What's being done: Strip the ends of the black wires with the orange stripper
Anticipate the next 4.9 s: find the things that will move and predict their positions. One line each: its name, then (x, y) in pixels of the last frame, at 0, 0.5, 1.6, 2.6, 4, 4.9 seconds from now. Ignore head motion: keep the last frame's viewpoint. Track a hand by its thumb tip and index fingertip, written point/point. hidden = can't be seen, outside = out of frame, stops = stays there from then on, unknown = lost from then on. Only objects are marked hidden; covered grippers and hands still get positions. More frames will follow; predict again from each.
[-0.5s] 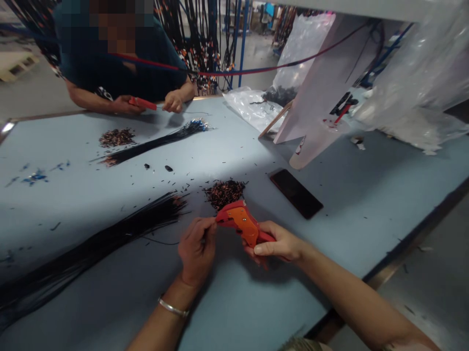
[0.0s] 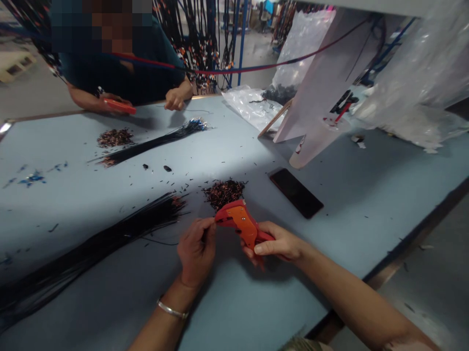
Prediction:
right hand: (255, 252)/(245, 246) (250, 250)/(243, 244) (255, 250)/(242, 245) (257, 249)/(243, 245) (248, 246)/(246, 245) (255, 240)/(244, 238)

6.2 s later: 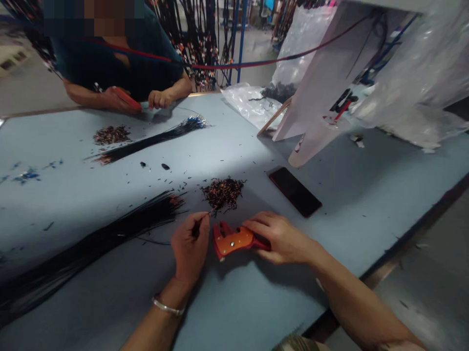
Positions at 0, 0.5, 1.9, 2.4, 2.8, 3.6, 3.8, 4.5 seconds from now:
orange and red wire stripper: (239, 240) (234, 235) (224, 222) (225, 215) (246, 201) (246, 218) (245, 220) (243, 224)
left hand: (207, 218)/(209, 218) (218, 221)/(218, 222) (222, 223)/(223, 220) (217, 220)/(220, 218) (204, 214)/(206, 213) (205, 216)/(209, 214) (208, 218)/(213, 217) (211, 221)/(216, 221)
right hand: (255, 247)/(241, 229) (246, 241)/(237, 220) (238, 230)/(228, 216) (237, 225)/(229, 212) (241, 221)/(239, 208) (256, 239)/(240, 234) (254, 239)/(239, 234) (255, 247)/(237, 241)

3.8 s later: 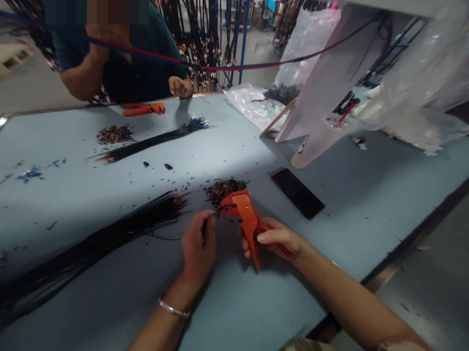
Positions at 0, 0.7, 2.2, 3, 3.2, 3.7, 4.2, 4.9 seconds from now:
thin black wire: (204, 227) (207, 231) (209, 236) (209, 237) (209, 237) (207, 235) stops
left hand: (211, 219)/(216, 217) (214, 222)/(220, 221) stops
right hand: (258, 240)/(242, 235) (259, 248)/(240, 241) (264, 253)/(245, 246) (264, 251)/(246, 244) (264, 251)/(245, 243) (257, 250)/(247, 245) stops

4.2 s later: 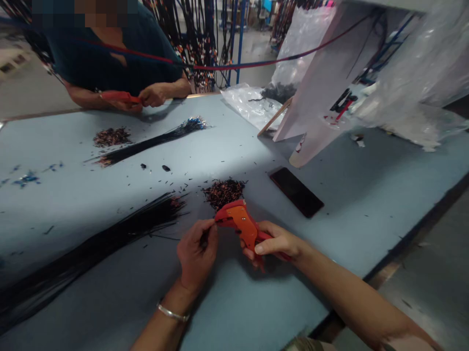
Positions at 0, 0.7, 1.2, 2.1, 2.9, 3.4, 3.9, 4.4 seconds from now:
orange and red wire stripper: (246, 226) (246, 226) (244, 227) (242, 228) (249, 221) (231, 237) (231, 231) (231, 230)
left hand: (212, 226)/(217, 226) (213, 226)/(217, 225) (212, 224)/(217, 224) (211, 223)/(215, 222) (216, 222)/(219, 225) (223, 228)/(221, 228) (227, 228)/(227, 227) (231, 228)/(224, 238)
right hand: (256, 252)/(244, 247) (255, 252)/(243, 246) (249, 253)/(244, 248) (242, 256)/(247, 253) (250, 246)/(245, 232) (240, 242)/(231, 221) (241, 238)/(231, 216) (243, 234)/(233, 222)

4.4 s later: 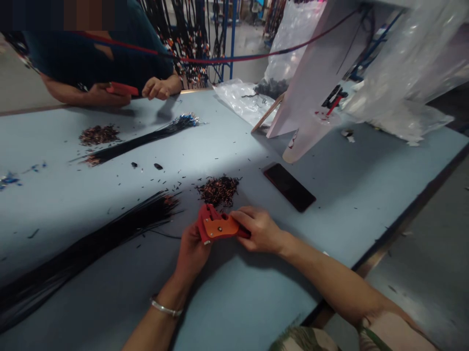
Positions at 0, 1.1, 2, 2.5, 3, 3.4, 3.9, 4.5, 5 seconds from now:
orange and red wire stripper: (226, 227) (222, 256) (244, 214) (243, 217) (241, 220) stops
thin black wire: (196, 235) (182, 225) (197, 224) (196, 227) (197, 227) (198, 227) (197, 229) stops
left hand: (225, 225)/(219, 236) (190, 213)/(193, 208) (202, 216)/(206, 206) (203, 217)/(208, 215) (205, 217)/(209, 216) (205, 218)/(210, 218) stops
right hand: (238, 230)/(228, 219) (234, 245)/(221, 235) (250, 233)/(236, 224) (250, 238)/(237, 231) (250, 242)/(236, 235) (252, 247)/(235, 239) (253, 249)/(235, 240) (252, 249)/(236, 241) (247, 248)/(237, 242)

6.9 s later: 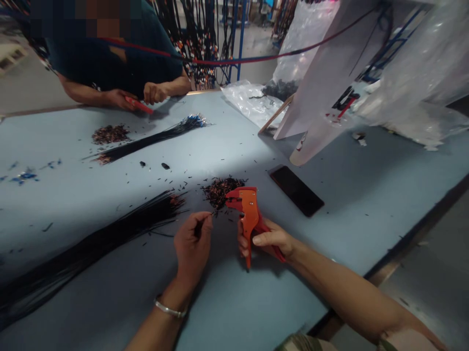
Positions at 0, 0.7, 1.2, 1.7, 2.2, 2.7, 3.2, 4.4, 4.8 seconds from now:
orange and red wire stripper: (251, 217) (250, 217) (248, 238) (233, 267) (240, 259) (240, 259) (240, 259) (248, 244) (248, 213)
thin black wire: (199, 228) (202, 232) (190, 229) (210, 236) (218, 239) (212, 236) (215, 236) (191, 225) (194, 228)
left hand: (208, 218)/(211, 220) (213, 220)/(216, 222) (198, 217)/(200, 215) (222, 226)/(225, 226) (229, 230)/(233, 231) (225, 226)/(228, 228) (225, 226)/(229, 228) (198, 216)/(200, 214) (203, 216)/(205, 216)
right hand: (255, 242)/(244, 235) (253, 244)/(241, 235) (252, 265)/(252, 250) (242, 271)/(236, 252) (240, 227)/(238, 226) (247, 220)/(248, 224) (245, 219)/(241, 214) (269, 257)/(250, 235) (263, 243)/(242, 224)

